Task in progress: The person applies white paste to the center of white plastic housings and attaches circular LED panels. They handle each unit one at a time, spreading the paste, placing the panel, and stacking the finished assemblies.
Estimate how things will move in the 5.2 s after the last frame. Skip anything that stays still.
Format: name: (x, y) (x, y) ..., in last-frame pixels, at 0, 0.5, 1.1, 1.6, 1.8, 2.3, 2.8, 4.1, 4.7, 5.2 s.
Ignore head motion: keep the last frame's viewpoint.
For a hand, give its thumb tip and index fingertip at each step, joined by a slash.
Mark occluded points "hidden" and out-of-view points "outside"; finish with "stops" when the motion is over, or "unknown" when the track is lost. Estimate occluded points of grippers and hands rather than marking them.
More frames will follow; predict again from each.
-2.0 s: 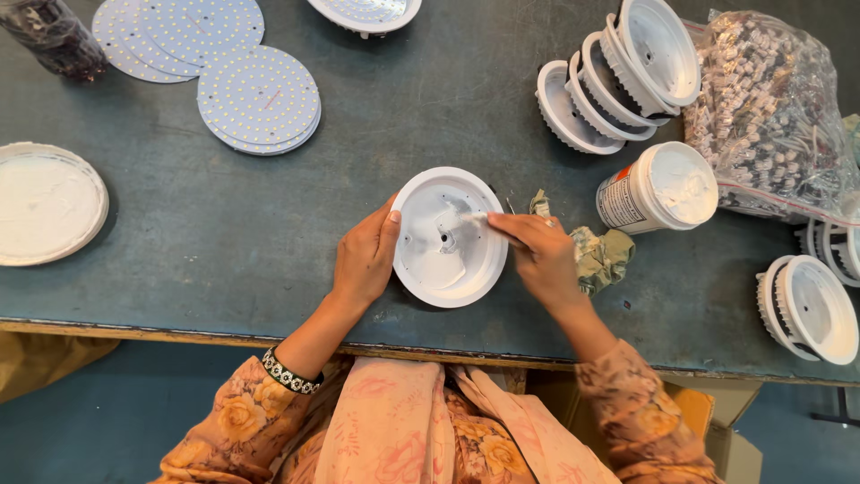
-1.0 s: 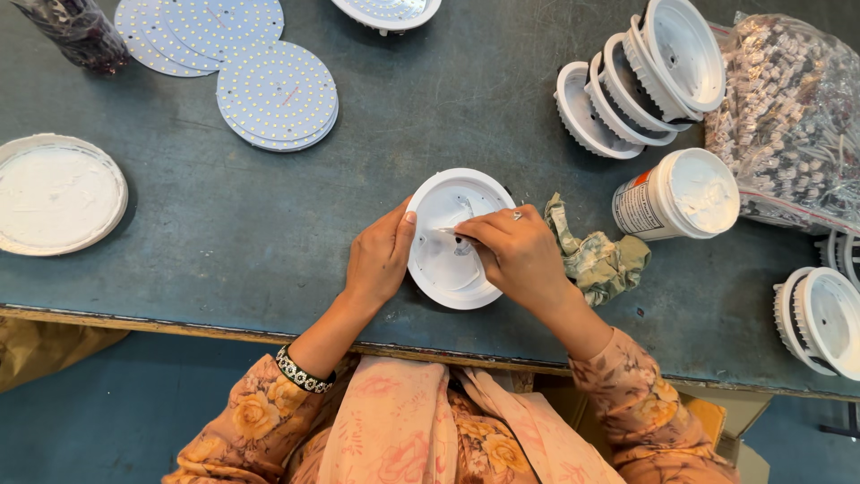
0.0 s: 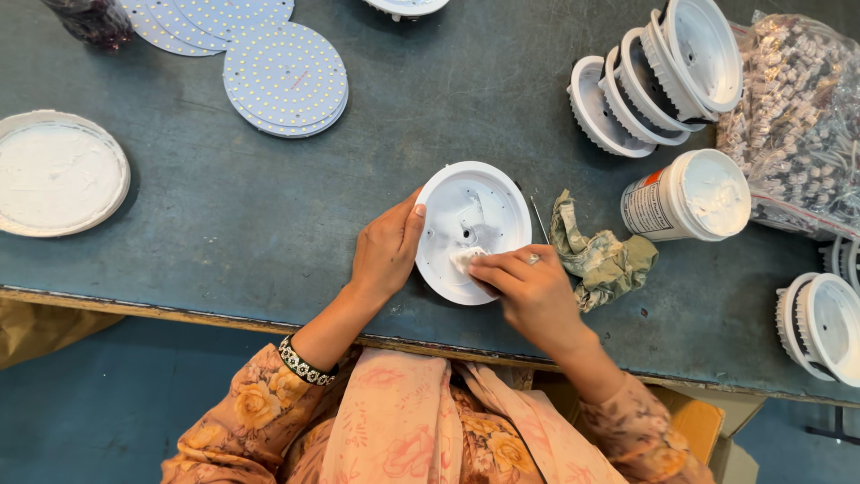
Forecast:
white round plastic housing: (472, 233) (474, 234) (472, 233) (471, 231) (470, 233) (471, 234) (471, 233) (506, 222) stops
small flat paste scraper: (468, 261) (493, 217) (484, 236) (492, 252) (483, 266) (475, 266) (463, 273) (733, 186) (750, 208) (781, 187)
circular LED panel: (284, 74) (284, 74) (284, 74) (284, 74) (284, 74) (284, 74) (284, 74) (297, 74) (408, 168) (447, 206)
left hand: (419, 204)/(429, 181) (421, 205)/(428, 181) (418, 208)/(427, 185) (415, 206)/(425, 181) (415, 207)/(423, 183) (414, 205)/(424, 183) (413, 203)/(423, 181) (332, 105)/(276, 15) (366, 171)/(410, 85) (393, 201)/(439, 121)
right hand: (493, 279)/(474, 269) (518, 224)/(509, 212) (513, 252)/(496, 237) (521, 264)/(500, 254) (515, 278)/(496, 267) (502, 288)/(481, 269) (482, 292)/(470, 274) (749, 194)/(742, 184) (770, 215)/(761, 199) (786, 202)/(799, 187)

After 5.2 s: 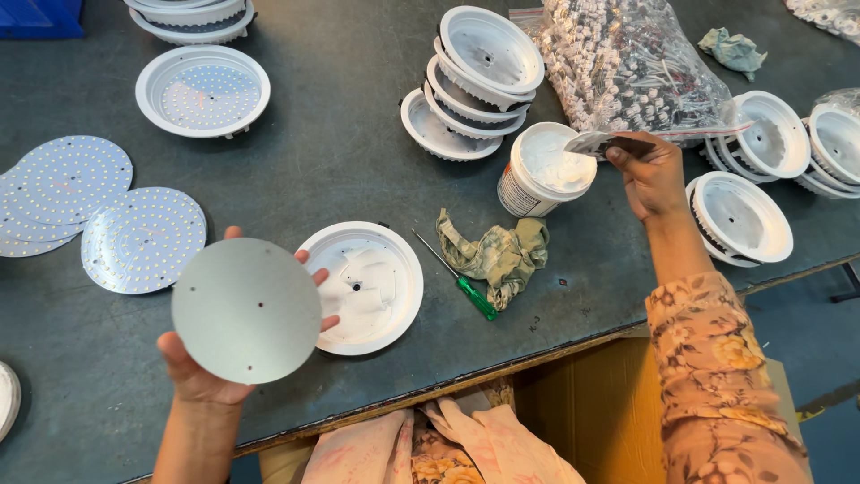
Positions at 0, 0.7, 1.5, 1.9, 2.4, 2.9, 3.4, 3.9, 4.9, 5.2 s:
small flat paste scraper: (601, 142) (385, 290) (357, 332) (352, 337) (354, 344) (358, 313) (359, 333) (345, 358) (372, 282) (357, 280)
circular LED panel: (247, 311) (327, 304) (308, 323) (311, 326) (311, 309) (318, 316) (313, 313) (292, 314) (343, 325) (351, 334)
left hand: (161, 340)/(239, 233) (262, 294)/(323, 237) (252, 306)/(314, 249) (270, 313)/(315, 254) (269, 295)/(307, 246) (276, 291)/(332, 244) (274, 294)/(311, 247) (267, 307)/(278, 247) (312, 315)/(349, 249) (323, 320)/(362, 258)
right hand: (611, 153)/(614, 137) (428, 295)/(408, 281) (397, 341)/(372, 331) (398, 343)/(368, 338) (397, 353)/(370, 348) (400, 318)/(376, 312) (403, 334)/(377, 324) (389, 368)/(363, 359) (411, 296)/(392, 279) (392, 297)/(370, 282)

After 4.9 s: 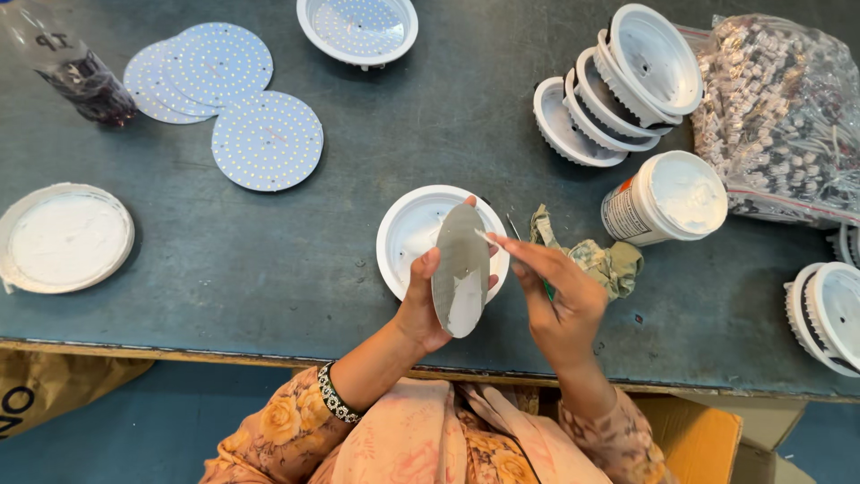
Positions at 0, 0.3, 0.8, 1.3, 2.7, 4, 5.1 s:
small flat paste scraper: (489, 239) (479, 232) (459, 279) (479, 249) (469, 268) (473, 267) (474, 319)
circular LED panel: (461, 269) (466, 281) (454, 274) (463, 280) (444, 281) (446, 277) (422, 257)
left hand: (430, 251)/(466, 203) (438, 259)/(475, 216) (415, 243)/(455, 216) (435, 247)/(475, 216) (410, 237)/(460, 218) (413, 225)/(468, 219) (377, 228)/(411, 194)
right hand: (521, 266)/(513, 242) (504, 259)/(494, 237) (484, 313)/(467, 292) (517, 272)/(496, 249) (492, 288)/(482, 278) (502, 284)/(493, 271) (504, 330)/(493, 314)

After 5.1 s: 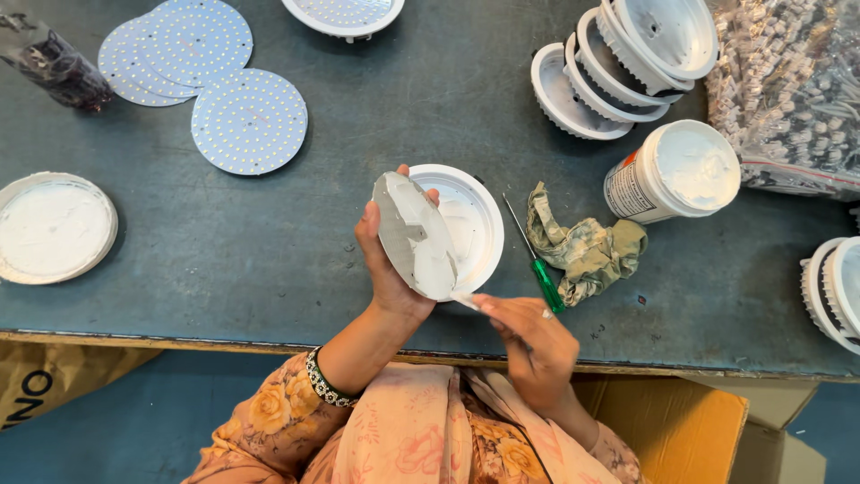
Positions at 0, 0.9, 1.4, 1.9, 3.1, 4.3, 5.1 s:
small flat paste scraper: (468, 302) (474, 282) (725, 189) (715, 176) (478, 215) (449, 264) (461, 292)
circular LED panel: (415, 237) (433, 229) (419, 219) (395, 224) (440, 258) (437, 241) (450, 247)
left hand: (365, 205)/(405, 170) (388, 196)/(431, 164) (363, 195)/(413, 160) (337, 193)/(394, 165) (414, 234)/(453, 177) (403, 203)/(442, 176) (418, 202)/(465, 175)
right hand: (499, 314)/(487, 297) (506, 303)/(493, 286) (740, 205)/(751, 186) (732, 174)/(715, 167) (498, 228)/(495, 206) (476, 286)/(464, 268) (515, 306)/(489, 286)

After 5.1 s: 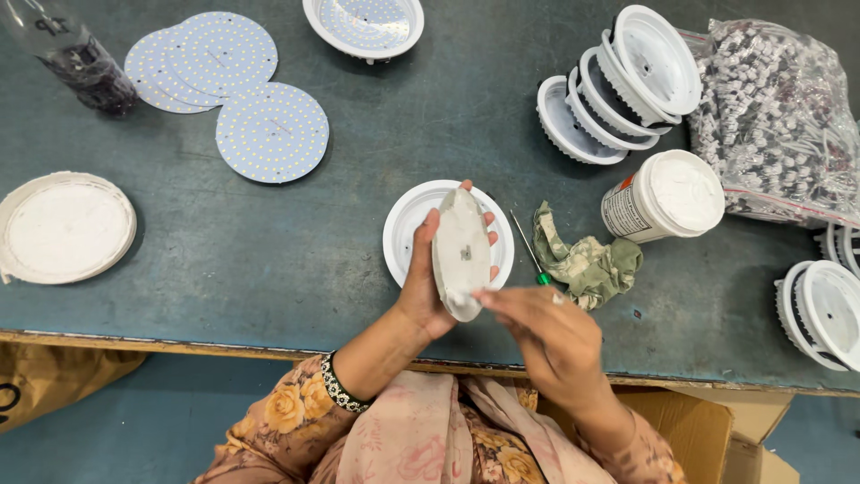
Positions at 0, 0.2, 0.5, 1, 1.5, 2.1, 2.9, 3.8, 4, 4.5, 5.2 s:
white round plastic housing: (414, 234) (414, 234) (414, 234) (439, 240) (439, 232) (361, 9) (488, 28) outside stops
small flat paste scraper: (470, 297) (529, 288) (579, 283) (579, 287) (538, 302) (538, 285) (540, 288) (530, 271) (532, 271) (528, 278) (547, 281)
circular LED panel: (462, 253) (453, 248) (491, 234) (463, 237) (447, 228) (367, 4) (499, 16) outside outside hidden hidden
white housing with LED panel: (363, 19) (363, 19) (363, 19) (363, 19) (363, 19) (363, 19) (501, 50) outside stops
white round plastic housing: (657, 60) (657, 60) (657, 60) (657, 60) (657, 60) (657, 60) (657, 60) (642, 56) (637, 68) (637, 74) (482, 226)
left hand: (428, 211)/(468, 186) (413, 206)/(458, 186) (510, 266)/(510, 191) (457, 281)/(446, 246) (400, 197)/(389, 183) (326, 3)/outside (460, 28)/(444, 9) (629, 119)/(636, 104) (594, 128)/(606, 106) (615, 112)/(623, 105) (453, 267)/(470, 235)
right hand: (521, 310)/(498, 290) (563, 311)/(555, 289) (600, 293)/(601, 273) (598, 290)/(592, 270) (553, 297)/(546, 290) (558, 276)/(550, 267) (559, 275)/(549, 262) (548, 269)/(540, 257) (549, 269)/(541, 260) (547, 273)/(537, 267) (566, 279)/(559, 268)

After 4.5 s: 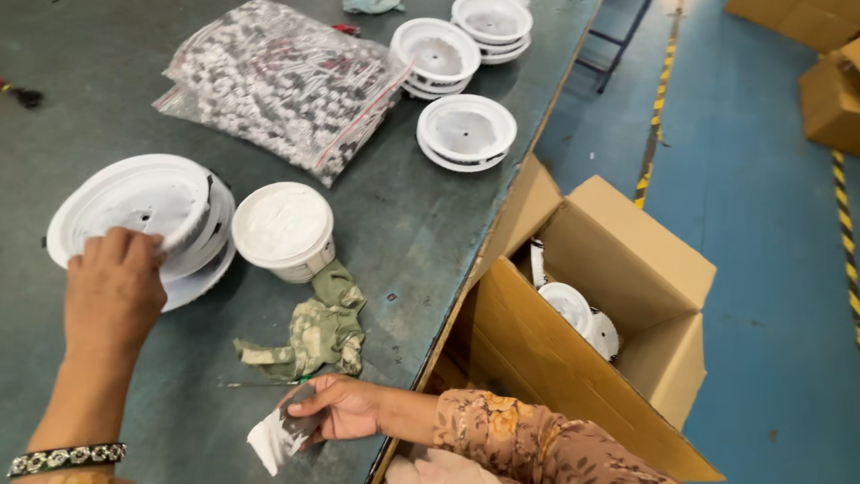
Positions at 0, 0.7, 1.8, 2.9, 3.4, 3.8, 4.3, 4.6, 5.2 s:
small flat paste scraper: (284, 430) (299, 410) outside outside outside outside outside outside outside
white round plastic housing: (132, 214) outside outside outside outside outside outside outside outside
left hand: (161, 255)/(156, 246) outside outside outside outside outside stops
right hand: (292, 405)/(280, 411) (307, 390)/(294, 389) outside outside outside outside outside outside outside

